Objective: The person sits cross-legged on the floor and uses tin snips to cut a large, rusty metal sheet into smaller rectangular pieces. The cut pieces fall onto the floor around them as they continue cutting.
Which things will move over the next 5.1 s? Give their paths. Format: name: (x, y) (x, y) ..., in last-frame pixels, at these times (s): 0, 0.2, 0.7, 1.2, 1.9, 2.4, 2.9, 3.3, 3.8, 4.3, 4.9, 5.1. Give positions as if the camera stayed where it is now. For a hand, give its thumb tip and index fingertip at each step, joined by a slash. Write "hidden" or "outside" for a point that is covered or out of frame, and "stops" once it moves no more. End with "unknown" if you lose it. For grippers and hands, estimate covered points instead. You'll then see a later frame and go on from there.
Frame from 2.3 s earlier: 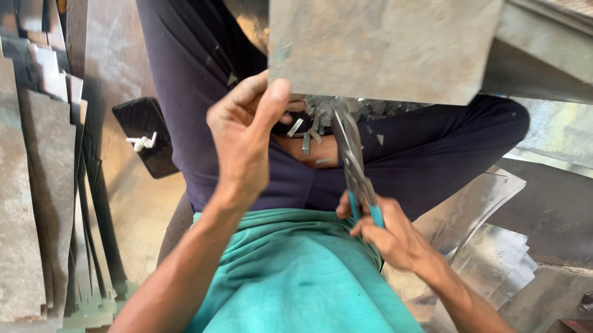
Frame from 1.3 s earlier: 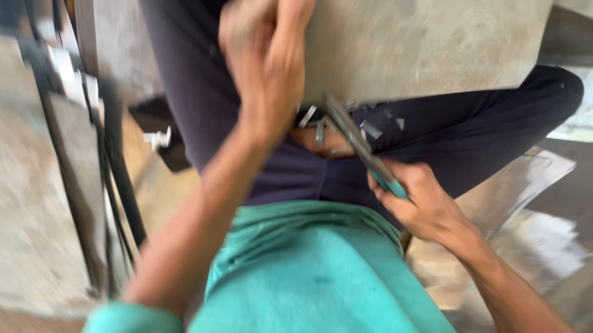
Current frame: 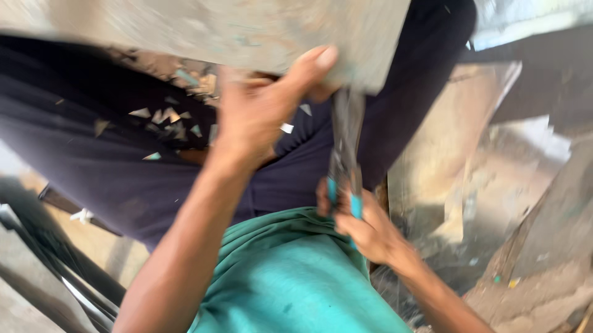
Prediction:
teal-handled tin snips: (345, 162) (362, 179) (332, 150) (337, 145) (346, 135) (354, 123) (351, 130) (367, 119) (323, 117) (328, 115) (288, 137) (220, 131)
weathered grey metal sheet: (241, 32) (245, 45) (274, 33) (255, 33) outside outside outside outside outside outside stops
left hand: (335, 43)/(328, 45) (235, 85)/(223, 75) (262, 125)/(217, 64) (241, 114)/(212, 99) (352, 69)/(355, 65) (350, 75)/(351, 70) (337, 56)/(330, 63) outside/(139, 8) outside (76, 127)/(73, 119) (15, 150)/(27, 138) (22, 157)/(18, 141)
right hand: (340, 222)/(321, 197) (376, 235)/(350, 197) (368, 205)/(327, 159) (371, 189)/(363, 180) (325, 196)/(312, 159) (332, 174)/(325, 162) (350, 179)/(348, 173) (355, 179)/(345, 166) (340, 165)/(329, 157) (342, 164)/(328, 156) (326, 182)/(310, 172) (278, 178)/(243, 156)

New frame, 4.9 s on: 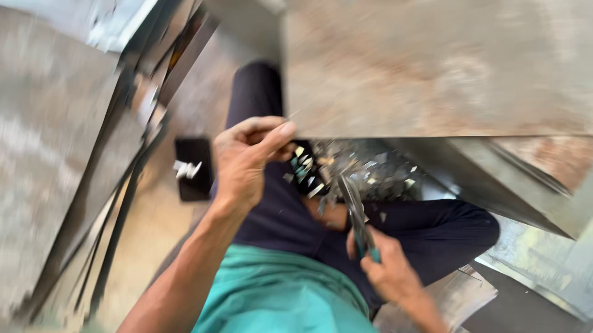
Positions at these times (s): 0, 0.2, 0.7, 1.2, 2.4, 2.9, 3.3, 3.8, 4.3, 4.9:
teal-handled tin snips: (358, 217) (345, 187) (359, 166) (388, 255) (363, 201) (389, 237) (379, 223) (381, 250) (349, 202) (364, 228)
rusty metal sheet with blue streak: (440, 65) (415, 48) (388, 57) (453, 79) (420, 139) (353, 111) (345, 115) (380, 122) (402, 117) (405, 113)
left hand: (288, 127)/(288, 124) (275, 129)/(275, 120) (265, 126)/(240, 122) (326, 4)/(310, 47) (345, 130)/(347, 128) (393, 164)/(389, 163) (400, 174)/(397, 171) (372, 137)/(362, 134) (341, 157)/(344, 125) (348, 161)/(355, 148)
right hand: (366, 262)/(356, 249) (371, 234)/(343, 209) (392, 193)/(392, 191) (393, 294)/(393, 288) (369, 241)/(361, 236) (374, 271)/(368, 247) (363, 260)/(355, 248) (380, 292)/(367, 264) (354, 249)/(337, 206) (367, 258)/(366, 255)

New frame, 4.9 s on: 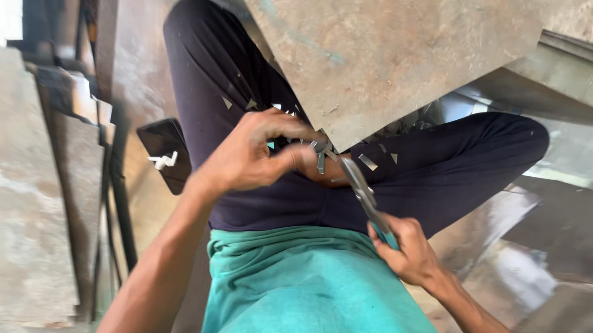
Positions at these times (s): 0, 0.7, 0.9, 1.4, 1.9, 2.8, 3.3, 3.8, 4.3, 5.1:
teal-handled tin snips: (369, 205) (380, 202) (384, 196) (381, 212) (392, 210) (323, 142) (358, 171) (356, 176) (363, 169) (370, 166)
rusty metal sheet with blue streak: (389, 56) (327, 65) (329, 63) (338, 45) (443, 11) (375, 4) (293, 25) (293, 48) (270, 14) (337, 53)
left hand: (315, 157)/(321, 136) (400, 155)/(396, 148) (403, 155)/(397, 148) (397, 158)/(391, 151) (408, 136)/(408, 110) (276, 56)/(278, 81) (333, 97)/(326, 111) (354, 125)/(350, 118) (359, 97)/(344, 100) (399, 114)/(393, 107)
right hand: (378, 241)/(376, 236) (362, 249)/(357, 219) (359, 236)/(353, 230) (373, 247)/(369, 245) (382, 242)/(378, 238) (321, 191)/(315, 185) (344, 221)/(335, 190) (340, 226)/(333, 195) (373, 210)/(372, 202) (342, 214)/(334, 196)

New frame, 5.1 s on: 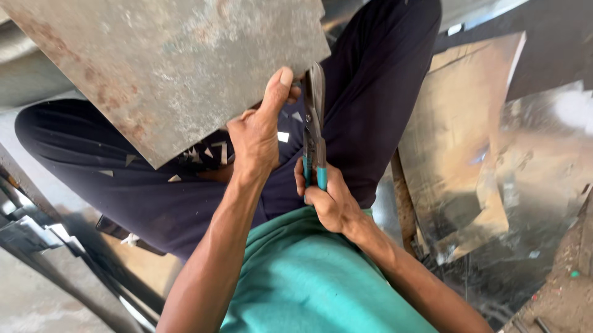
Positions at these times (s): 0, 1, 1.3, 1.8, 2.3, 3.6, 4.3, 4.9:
teal-handled tin snips: (314, 134) (263, 146) (235, 142) (321, 131) (325, 151) (303, 144) (294, 138) (303, 140)
rusty metal sheet with blue streak: (185, 60) (51, 91) (38, 103) (145, 62) (1, 101) outside (11, 305) (11, 305)
left hand: (287, 76)/(289, 68) (140, 143)/(96, 108) (134, 150)/(86, 118) (217, 129)/(218, 117) (4, 91)/(12, 84) (40, 16)/(87, 37) (30, 280)/outside unknown
right hand: (309, 197)/(296, 182) (304, 196)/(279, 170) (270, 186)/(251, 161) (353, 176)/(339, 162) (356, 201)/(336, 184) (316, 183)/(314, 181) (321, 168)/(316, 167) (325, 181)/(316, 178)

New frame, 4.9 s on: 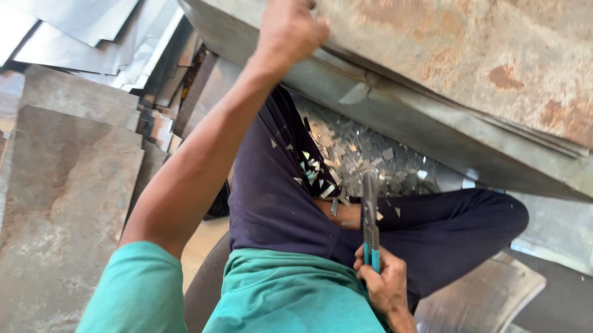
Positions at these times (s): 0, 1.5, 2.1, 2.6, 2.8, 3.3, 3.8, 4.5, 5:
teal-handled tin snips: (371, 225) (379, 233) (370, 232) (379, 226) (378, 242) (375, 236) (390, 235) (389, 228) (359, 244)
metal sheet with orange rust patch: hidden (327, 130) (311, 133) (323, 113) (317, 111) (344, 121) (342, 129) (338, 134) (336, 121)
right hand: (366, 264)/(359, 257) (351, 278)/(346, 241) (345, 277)/(346, 243) (385, 265)/(387, 263) (364, 280)/(361, 276) (350, 270)/(346, 247) (358, 271)/(353, 248) (363, 259)/(358, 249) (361, 289)/(350, 260)

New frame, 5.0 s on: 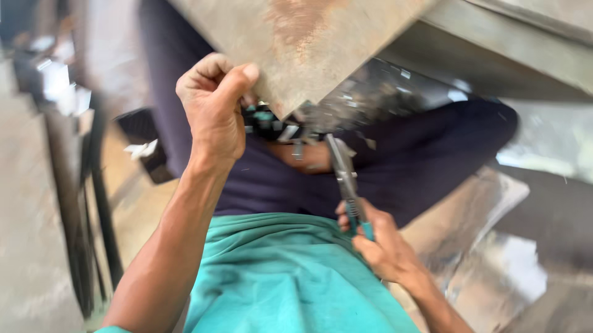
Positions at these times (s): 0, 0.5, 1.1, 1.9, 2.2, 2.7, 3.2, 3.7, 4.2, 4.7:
teal-handled tin snips: (348, 190) (322, 156) (390, 182) (377, 200) (395, 195) (347, 174) (365, 172) (381, 191) (359, 167) (325, 127)
metal sheet with orange rust patch: (296, 42) (321, 25) (331, 56) (366, 57) (352, 55) (413, 66) (419, 61) outside outside outside
left hand: (278, 72)/(274, 69) (265, 115)/(245, 65) (342, 137)/(344, 128) (260, 76)/(264, 62) (247, 76)/(247, 68) (312, 123)/(308, 105) (315, 99)/(303, 89) (462, 86)/(468, 87) outside (218, 70)/(221, 57)
right hand: (356, 238)/(341, 208) (337, 204)/(320, 175) (399, 225)/(390, 213) (393, 239)/(387, 234) (422, 231)/(414, 222) (358, 226)/(343, 199) (381, 208)/(377, 207) (378, 231)/(377, 228) (370, 204)/(368, 201) (351, 172)/(326, 147)

